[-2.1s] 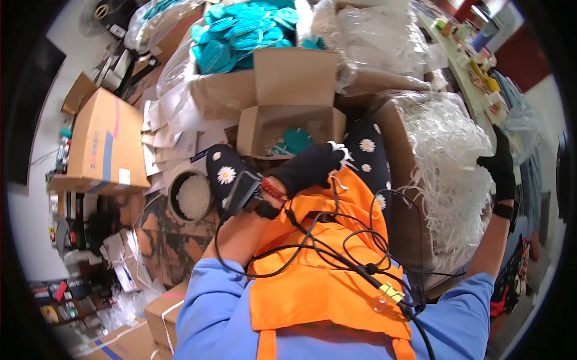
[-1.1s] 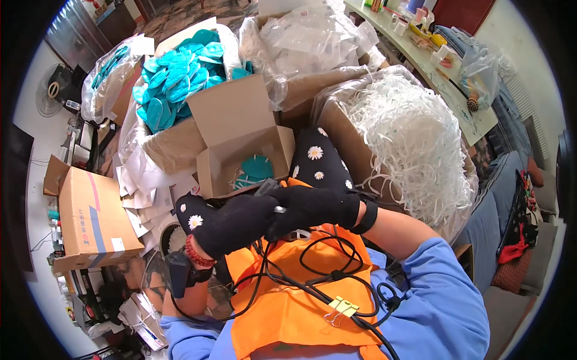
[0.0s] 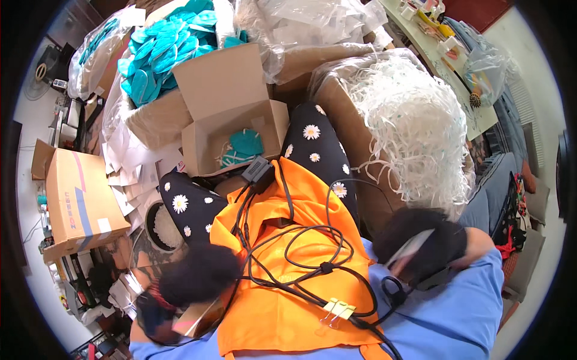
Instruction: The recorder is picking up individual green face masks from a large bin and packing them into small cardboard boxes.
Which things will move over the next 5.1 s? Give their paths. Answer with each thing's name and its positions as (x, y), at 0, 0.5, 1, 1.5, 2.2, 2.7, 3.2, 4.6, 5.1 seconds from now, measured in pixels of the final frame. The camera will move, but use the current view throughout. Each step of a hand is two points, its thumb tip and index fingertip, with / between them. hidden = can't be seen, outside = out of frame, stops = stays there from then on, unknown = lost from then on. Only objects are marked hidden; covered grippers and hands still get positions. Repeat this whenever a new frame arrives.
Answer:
stack of teal face masks: (243, 147) (243, 147) (243, 147) (243, 147) (255, 149) (233, 146) (194, 146) (224, 128) (216, 125)
small open cardboard box: (234, 121) (234, 121) (234, 121) (228, 133) (224, 125) (202, 117) stops
left hand: (219, 271)/(214, 267) (158, 230)/(160, 233) (157, 220)/(156, 220) (233, 149)/(223, 150) (251, 141)/(245, 147) (226, 139)/(229, 144) (200, 147)/(206, 137) (202, 144)/(225, 124) (224, 138)/(224, 131)
right hand: (361, 306)/(349, 300) (319, 118)/(315, 111) (375, 97)/(364, 84) (254, 172)/(254, 170) (251, 173)/(252, 170) (263, 127)/(248, 108) (276, 106)/(273, 105) (254, 117)/(252, 115) (241, 149)/(240, 130)

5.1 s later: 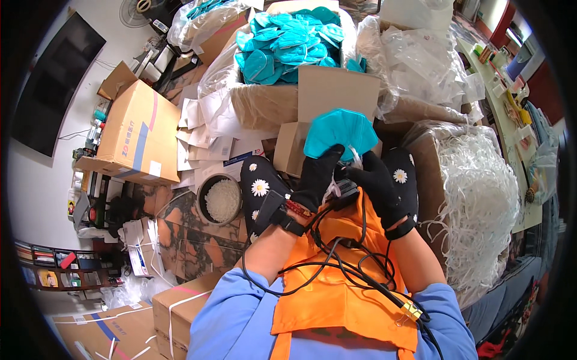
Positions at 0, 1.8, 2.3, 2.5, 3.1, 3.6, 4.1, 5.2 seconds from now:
stack of teal face masks: (341, 135) (325, 148) (345, 157) (364, 180) (347, 142) (345, 158) (379, 165) (347, 148)
white elastic straps: hidden (349, 185) (374, 186) (405, 158) hidden hidden hidden hidden
white elastic straps: hidden hidden hidden hidden (354, 191) (368, 188) (460, 143) hidden
left hand: (339, 149)/(340, 144) (336, 167)/(338, 156) (352, 173)/(353, 167) (372, 201)/(372, 187) (348, 167)/(356, 157) (351, 177)/(356, 171) (371, 178)/(380, 187) (353, 156)/(354, 162)
right hand: (351, 166)/(354, 149) (358, 173)/(353, 170) (379, 175)/(377, 165) (408, 153)/(407, 149) (362, 175)/(354, 174) (375, 177)/(374, 172) (453, 166)/(462, 144) (387, 161)/(386, 162)

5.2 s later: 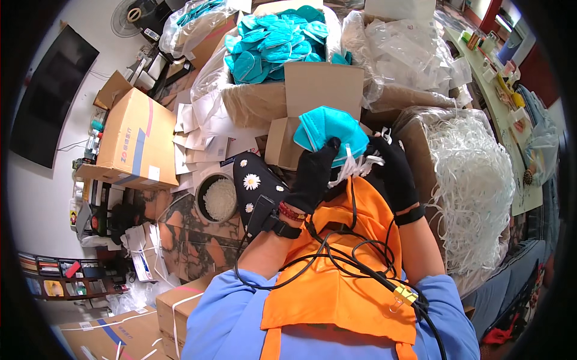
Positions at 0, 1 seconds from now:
white elastic straps: (362, 164) (408, 161)
left hand: (338, 143)/(340, 149) (353, 164)/(348, 159)
right hand: (373, 146)/(372, 147) (464, 148)/(457, 146)

